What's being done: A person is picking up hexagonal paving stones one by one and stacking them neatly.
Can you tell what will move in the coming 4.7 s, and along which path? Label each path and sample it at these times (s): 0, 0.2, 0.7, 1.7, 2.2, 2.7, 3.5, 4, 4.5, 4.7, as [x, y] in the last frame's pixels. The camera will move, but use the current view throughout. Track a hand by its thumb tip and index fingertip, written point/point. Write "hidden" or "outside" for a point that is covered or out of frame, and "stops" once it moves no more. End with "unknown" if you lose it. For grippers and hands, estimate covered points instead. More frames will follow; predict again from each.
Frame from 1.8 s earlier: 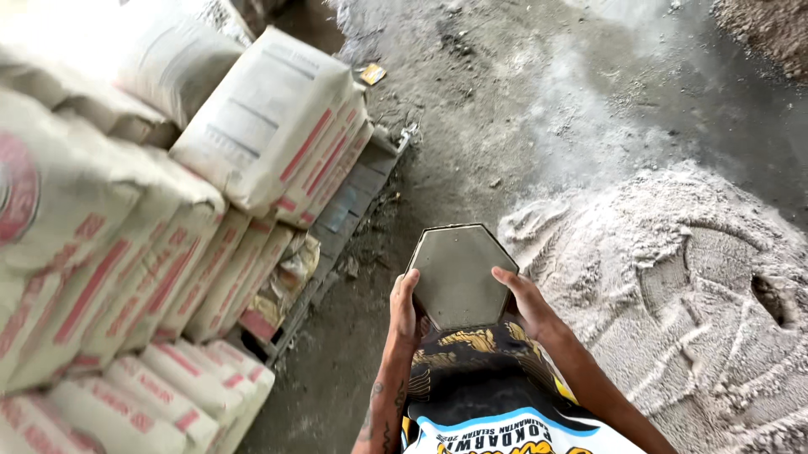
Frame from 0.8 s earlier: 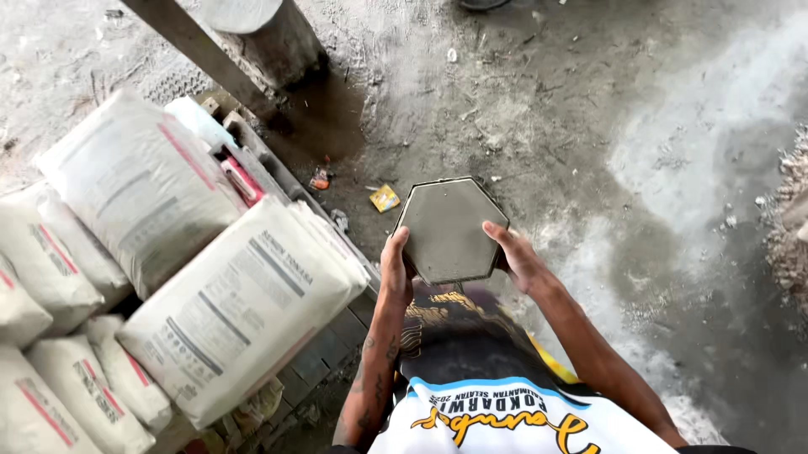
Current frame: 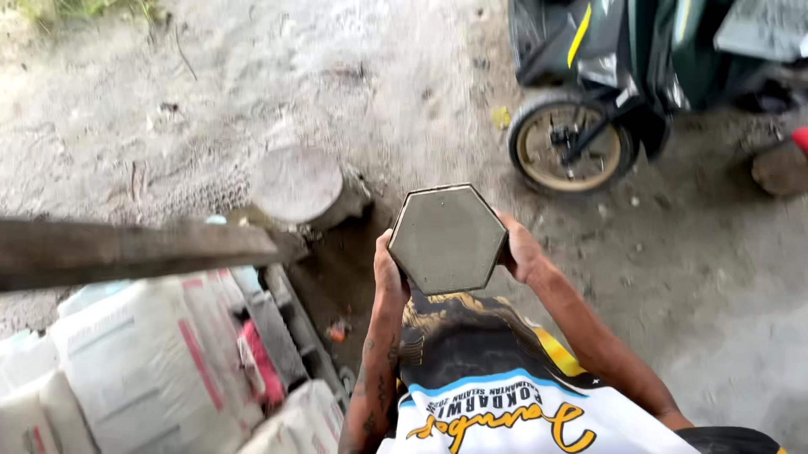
grey hexagonal paving stone: [447, 238] [421, 112] outside outside outside outside outside outside outside outside
left hand: [393, 220]/[405, 235] [369, 96]/[381, 111] outside outside outside outside outside outside outside outside
right hand: [490, 203]/[474, 217] [457, 87]/[451, 109] outside outside outside outside outside outside outside outside

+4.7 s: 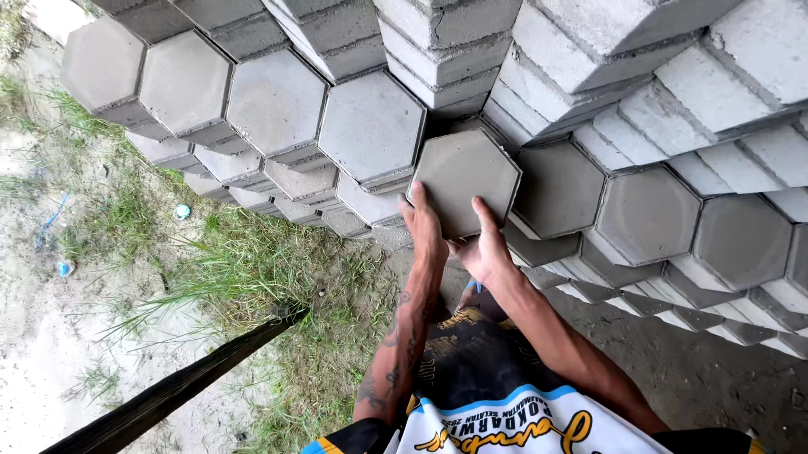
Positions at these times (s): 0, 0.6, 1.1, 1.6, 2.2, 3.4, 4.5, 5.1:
grey hexagonal paving stone: [466, 182] [471, 159] [472, 158] [471, 158] [471, 158] hidden hidden hidden
left hand: [417, 180]/[398, 195] [428, 155]/[406, 185] [432, 164]/[437, 187] [445, 203]/[437, 200] [459, 315]/[468, 313] outside outside outside
right hand: [473, 188]/[463, 203] [484, 165]/[471, 189] [484, 208]/[520, 180] [482, 223]/[516, 191] [474, 332]/[481, 311] outside outside outside

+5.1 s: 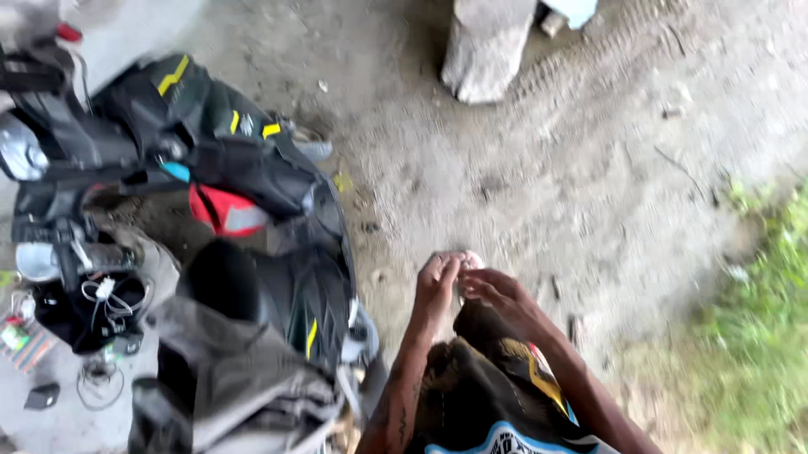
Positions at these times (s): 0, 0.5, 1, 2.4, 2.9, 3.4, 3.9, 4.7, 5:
left hand: [461, 257]/[464, 259] [367, 38]/[375, 50] outside outside outside outside outside outside outside
right hand: [471, 281]/[460, 271] [400, 5]/[394, 21] outside outside outside outside outside outside outside

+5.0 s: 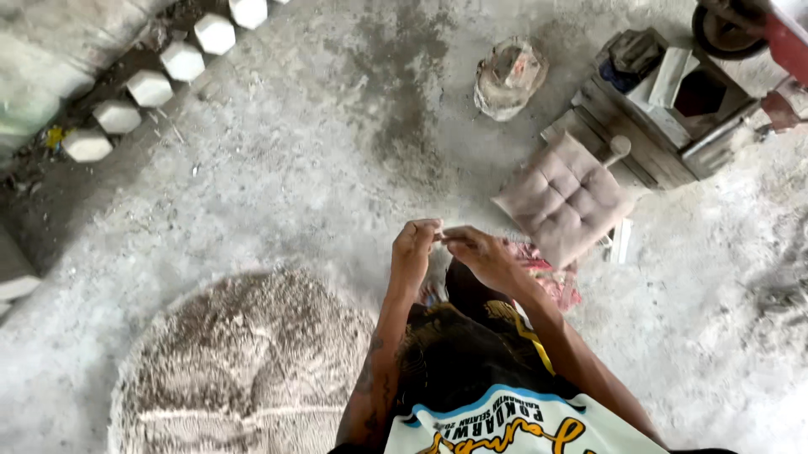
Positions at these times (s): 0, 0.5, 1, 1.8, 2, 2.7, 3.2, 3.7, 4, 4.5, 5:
grey hexagonal paving stone: hidden outside outside outside outside outside outside outside outside [360, 48] [424, 195]
left hand: [430, 223]/[438, 221] outside/[427, 16] outside outside outside outside outside outside outside outside/[404, 20] [477, 190]/[473, 202]
right hand: [446, 244]/[440, 233] outside outside outside outside outside outside outside outside [331, 54]/[337, 52] [404, 219]/[413, 217]

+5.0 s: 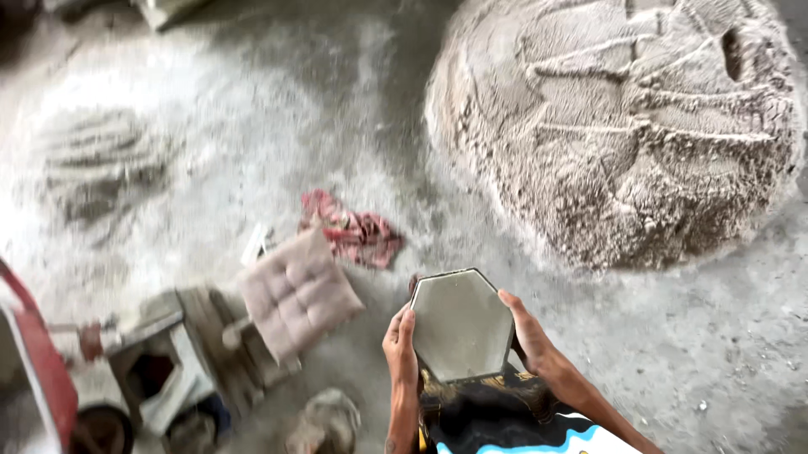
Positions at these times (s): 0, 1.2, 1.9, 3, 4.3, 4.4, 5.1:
grey hexagonal paving stone: [461, 324] outside outside outside outside outside outside
left hand: [409, 315]/[412, 306] outside outside outside outside outside outside
right hand: [500, 294]/[483, 298] outside outside outside outside outside outside

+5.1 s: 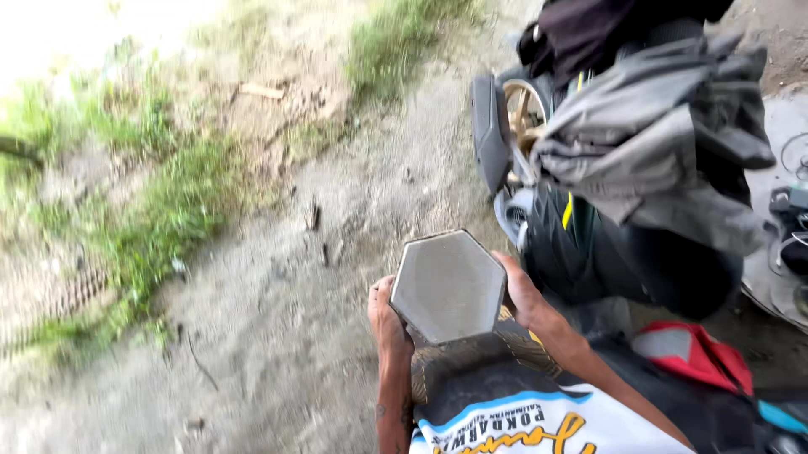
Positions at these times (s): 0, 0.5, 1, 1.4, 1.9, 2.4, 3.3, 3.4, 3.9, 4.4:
grey hexagonal paving stone: [448, 286] [426, 23] outside outside outside outside outside outside outside outside
left hand: [385, 279]/[393, 278] outside/[381, 17] outside outside outside outside outside outside outside outside
right hand: [487, 248]/[486, 270] outside/[465, 18] outside outside outside outside outside outside outside outside

